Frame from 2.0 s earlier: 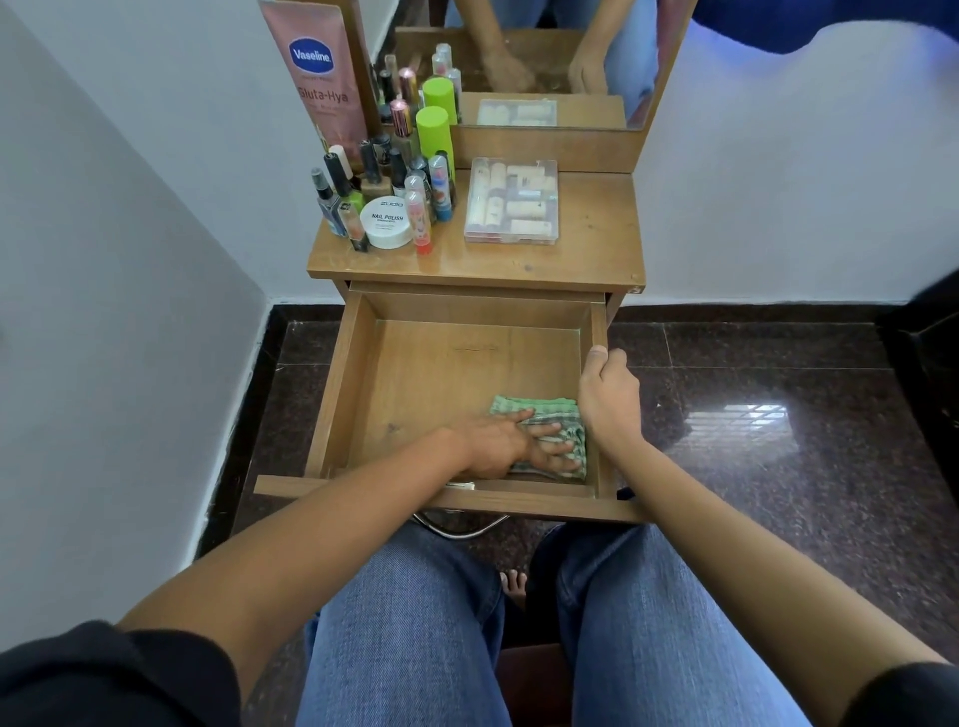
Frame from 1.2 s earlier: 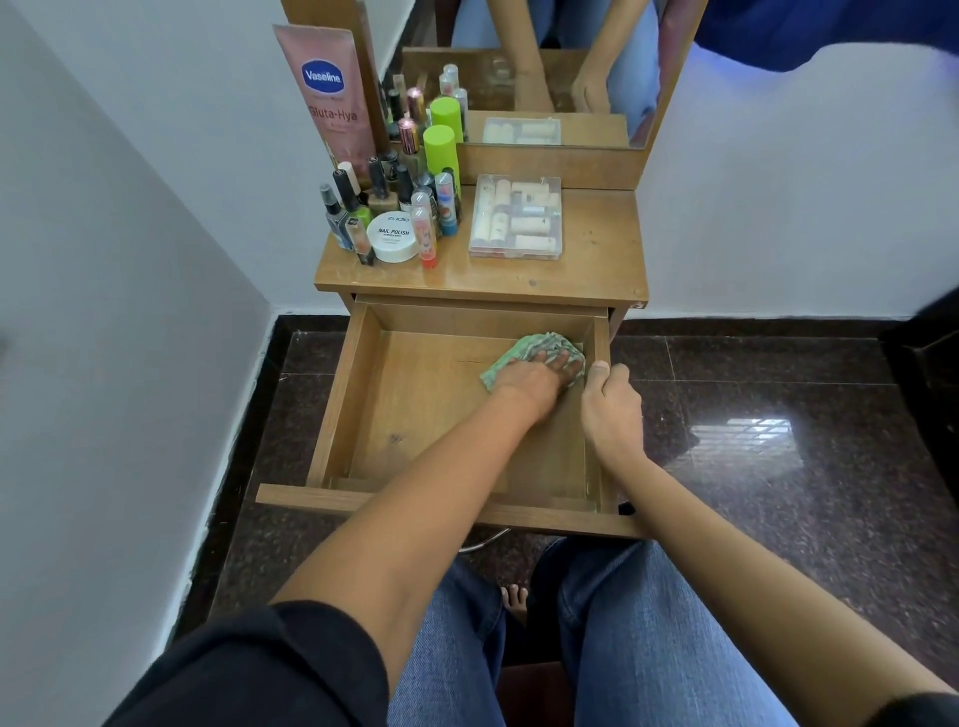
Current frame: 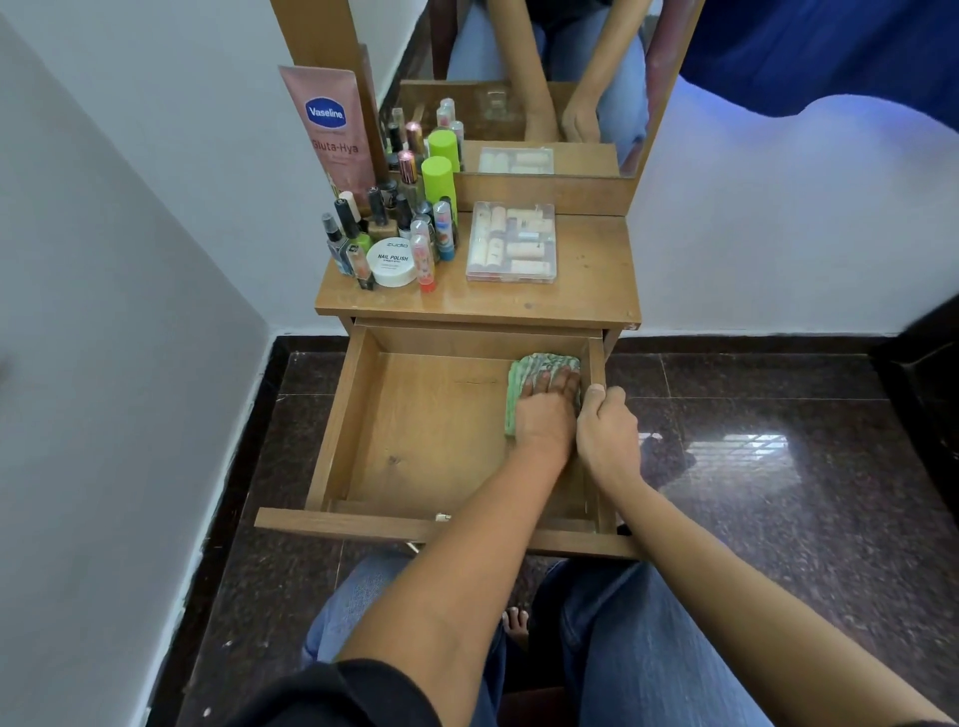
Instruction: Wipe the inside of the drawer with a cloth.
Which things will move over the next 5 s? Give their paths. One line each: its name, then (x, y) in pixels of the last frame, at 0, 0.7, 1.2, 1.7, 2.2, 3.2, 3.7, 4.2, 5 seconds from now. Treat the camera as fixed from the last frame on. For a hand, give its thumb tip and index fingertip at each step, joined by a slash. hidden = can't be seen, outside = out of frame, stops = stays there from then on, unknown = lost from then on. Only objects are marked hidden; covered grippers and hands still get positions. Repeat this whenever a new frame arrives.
green checked cloth: (538, 385) (445, 384) (429, 396) (386, 394) (377, 480) (336, 468) (337, 395) (327, 468) (332, 469)
left hand: (568, 404)/(570, 361) (463, 394)/(457, 351) (320, 427)/(327, 380) (299, 431)/(296, 390) (303, 439)/(301, 396) (258, 425)/(228, 397) (262, 425)/(234, 403) (247, 444)/(225, 432) (261, 440)/(234, 424)
right hand: (600, 382)/(596, 399) (596, 387)/(598, 397) (433, 415)/(445, 367) (394, 440)/(386, 369) (429, 483)/(364, 475) (385, 473)/(304, 486) (416, 408)/(324, 388) (401, 461)/(300, 482) (393, 463)/(302, 482)

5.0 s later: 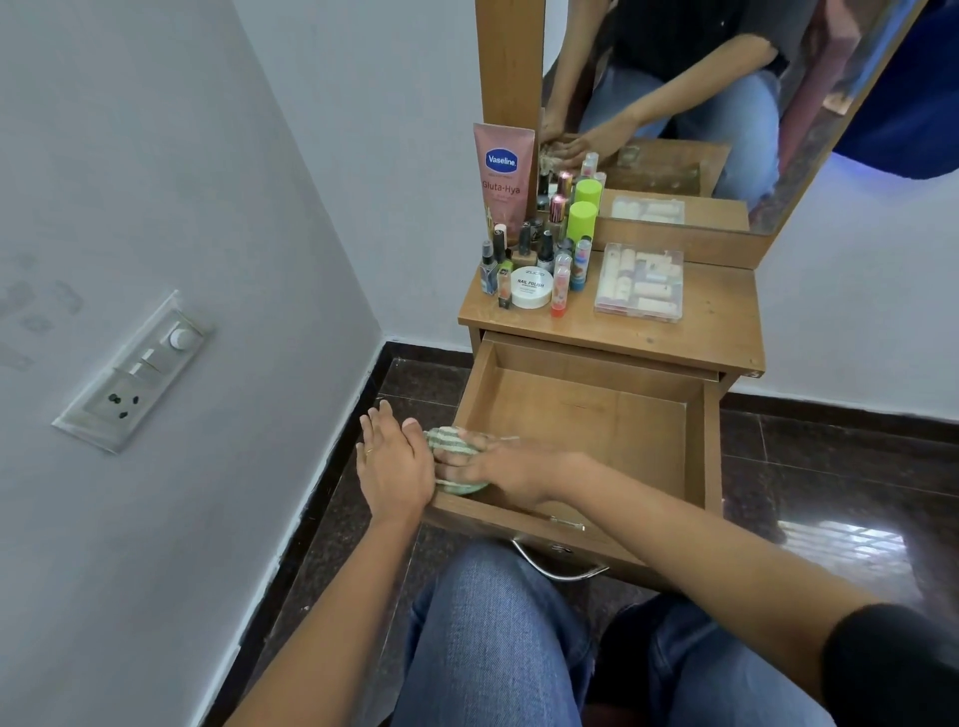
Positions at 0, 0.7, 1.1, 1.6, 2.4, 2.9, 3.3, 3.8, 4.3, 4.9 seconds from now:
green checked cloth: (456, 457) (494, 354) (491, 354) (540, 366) (657, 395) (706, 404) (711, 469) (705, 405) (542, 447) (583, 507)
left hand: (404, 421)/(380, 404) (417, 424)/(393, 400) (420, 424)/(396, 400) (420, 424)/(396, 402) (418, 425)/(393, 404) (418, 425)/(393, 406) (419, 426)/(395, 407) (419, 424)/(394, 406) (420, 424)/(396, 402) (455, 417)/(430, 389)
right hand: (507, 462)/(430, 463) (490, 374)/(476, 332) (500, 386)/(471, 334) (523, 389)/(518, 333) (633, 412)/(648, 354) (668, 420)/(697, 384) (670, 482)/(703, 444) (702, 435)/(737, 390) (569, 471)/(548, 417) (631, 500)/(562, 488)

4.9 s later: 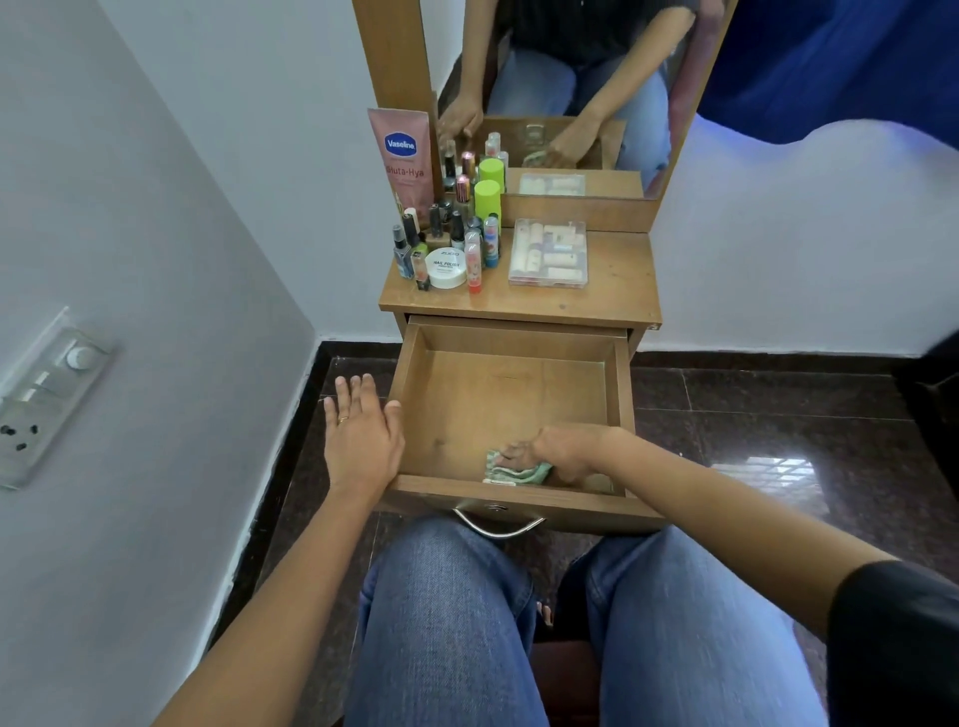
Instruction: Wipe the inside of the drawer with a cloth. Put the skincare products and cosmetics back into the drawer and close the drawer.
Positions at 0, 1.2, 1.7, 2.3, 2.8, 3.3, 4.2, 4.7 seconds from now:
green checked cloth: (515, 468) (635, 262) (629, 257) stops
clear plastic case of cosmetics: (548, 253) (548, 253) (548, 253) (549, 309) (545, 392) (541, 389) (566, 394) (566, 394)
left hand: (385, 401)/(358, 377) (385, 403)/(361, 387) (386, 404)/(365, 389) (384, 404)/(368, 389) stops
right hand: (560, 455)/(498, 455) (602, 281)/(618, 251) (538, 292)/(552, 245) (571, 343)/(562, 321) (568, 430)/(553, 401) (540, 416)/(497, 398) (521, 374)/(518, 352) (456, 280)/(482, 274)

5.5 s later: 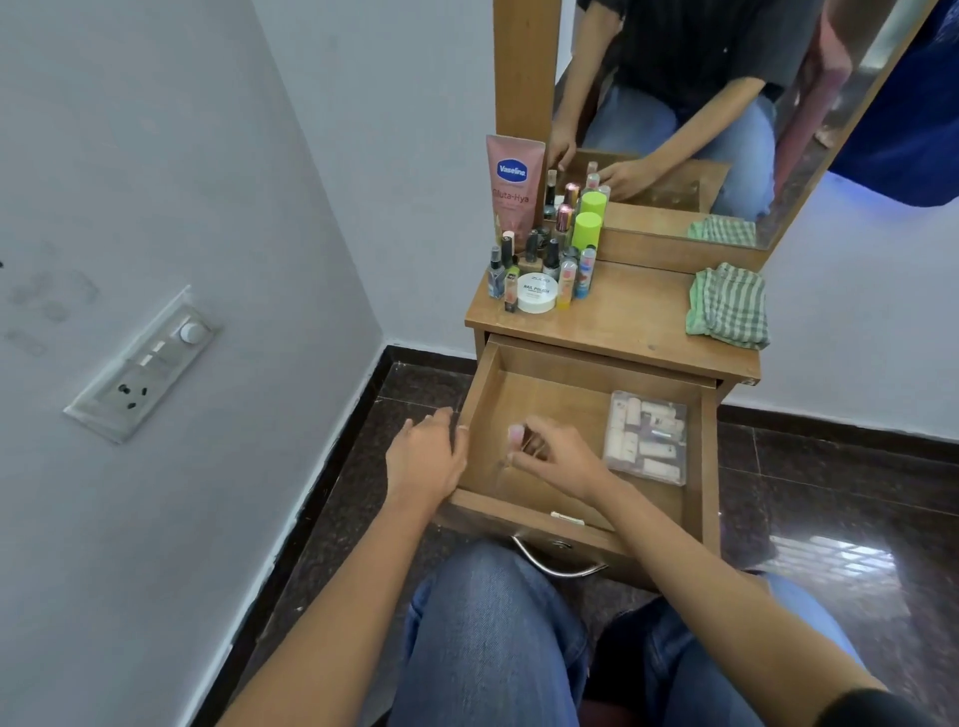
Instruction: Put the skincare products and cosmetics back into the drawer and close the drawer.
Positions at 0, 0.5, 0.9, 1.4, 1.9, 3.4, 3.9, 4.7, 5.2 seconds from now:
pink lip balm tube: (518, 439) (488, 478) (463, 475) stops
orange lip balm tube with pink cap: (566, 283) (566, 283) (566, 283) (566, 283) (566, 286) (479, 476) stops
blue lip balm tube: (584, 273) (584, 273) (584, 273) (584, 273) (584, 273) (584, 273) (584, 273) (605, 308) (516, 484)
left hand: (457, 418)/(446, 404) (438, 413)/(437, 413) (437, 413)/(440, 413) (435, 412)/(442, 416) (436, 410)/(444, 426) stops
right hand: (509, 454)/(521, 451) (500, 490)/(484, 484) (477, 484)/(478, 480) (501, 449)/(486, 442) (565, 288)/(568, 256) (495, 488)/(479, 482) (511, 399)/(497, 381) (603, 310)/(608, 300) (525, 494)/(509, 484)

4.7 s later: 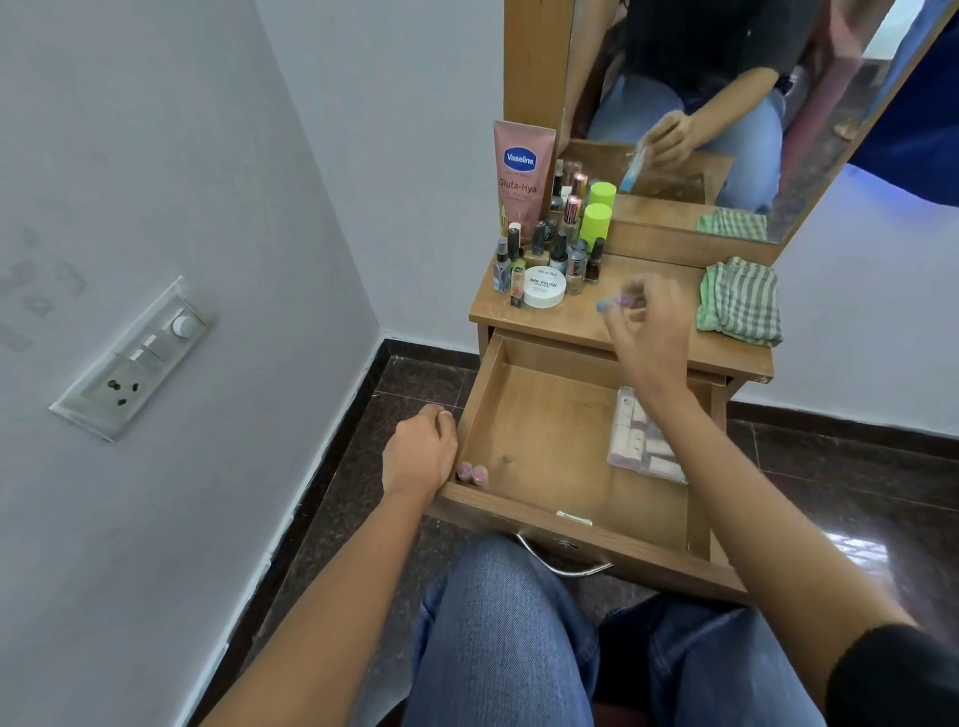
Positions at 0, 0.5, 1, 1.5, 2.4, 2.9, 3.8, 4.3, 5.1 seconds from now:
blue lip balm tube: (616, 303) (522, 483) (495, 479) stops
slim peach lip gloss tube: (517, 286) (517, 286) (517, 286) (517, 286) (521, 289) (525, 479) (509, 488) stops
right hand: (614, 304)/(619, 294) (531, 493)/(515, 483) (509, 488)/(494, 479) (532, 373)/(533, 355) (518, 282)/(524, 272) (524, 491)/(522, 479) (522, 495)/(506, 484) (556, 396)/(545, 386) (582, 282)/(585, 262)

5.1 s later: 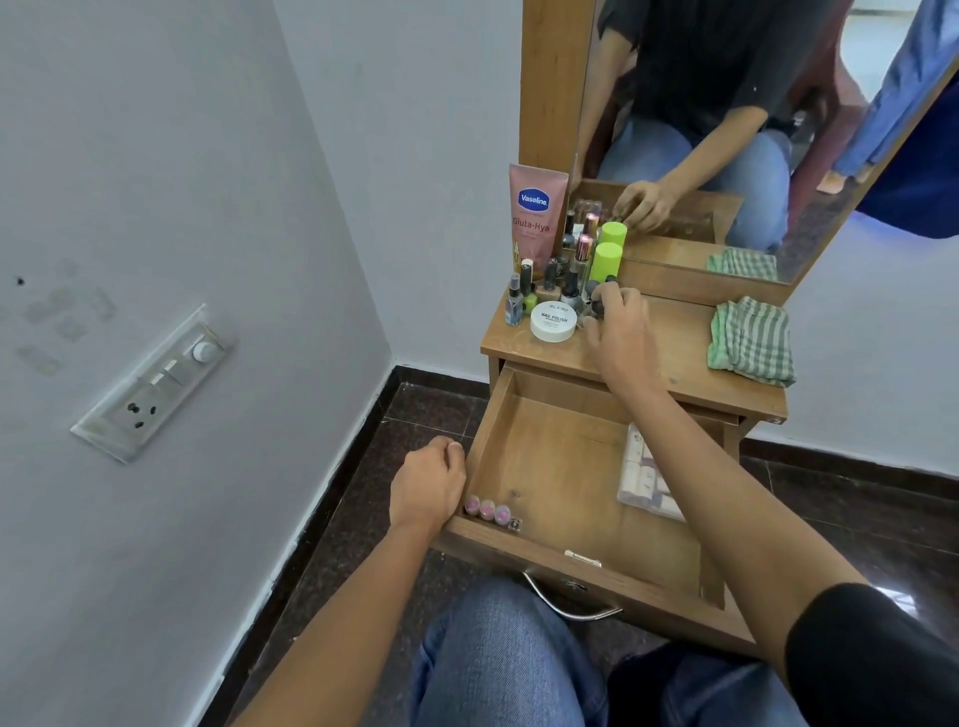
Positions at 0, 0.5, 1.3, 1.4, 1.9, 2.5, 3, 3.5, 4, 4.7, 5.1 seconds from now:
glass nail polish bottle with gray cap: (590, 307) (529, 417) (520, 391) stops
pale nail polish bottle with black cap: hidden (588, 299) (588, 299) (588, 299) (588, 299) (593, 295) (566, 366) (537, 411) (537, 399) stops
right hand: (592, 319)/(596, 300) (527, 423)/(524, 406) (524, 406)/(524, 399) (523, 406)/(524, 400) (548, 403)/(543, 401) (594, 301)/(601, 282) (563, 370)/(563, 357) (536, 421)/(532, 400) (535, 415)/(546, 402) stops

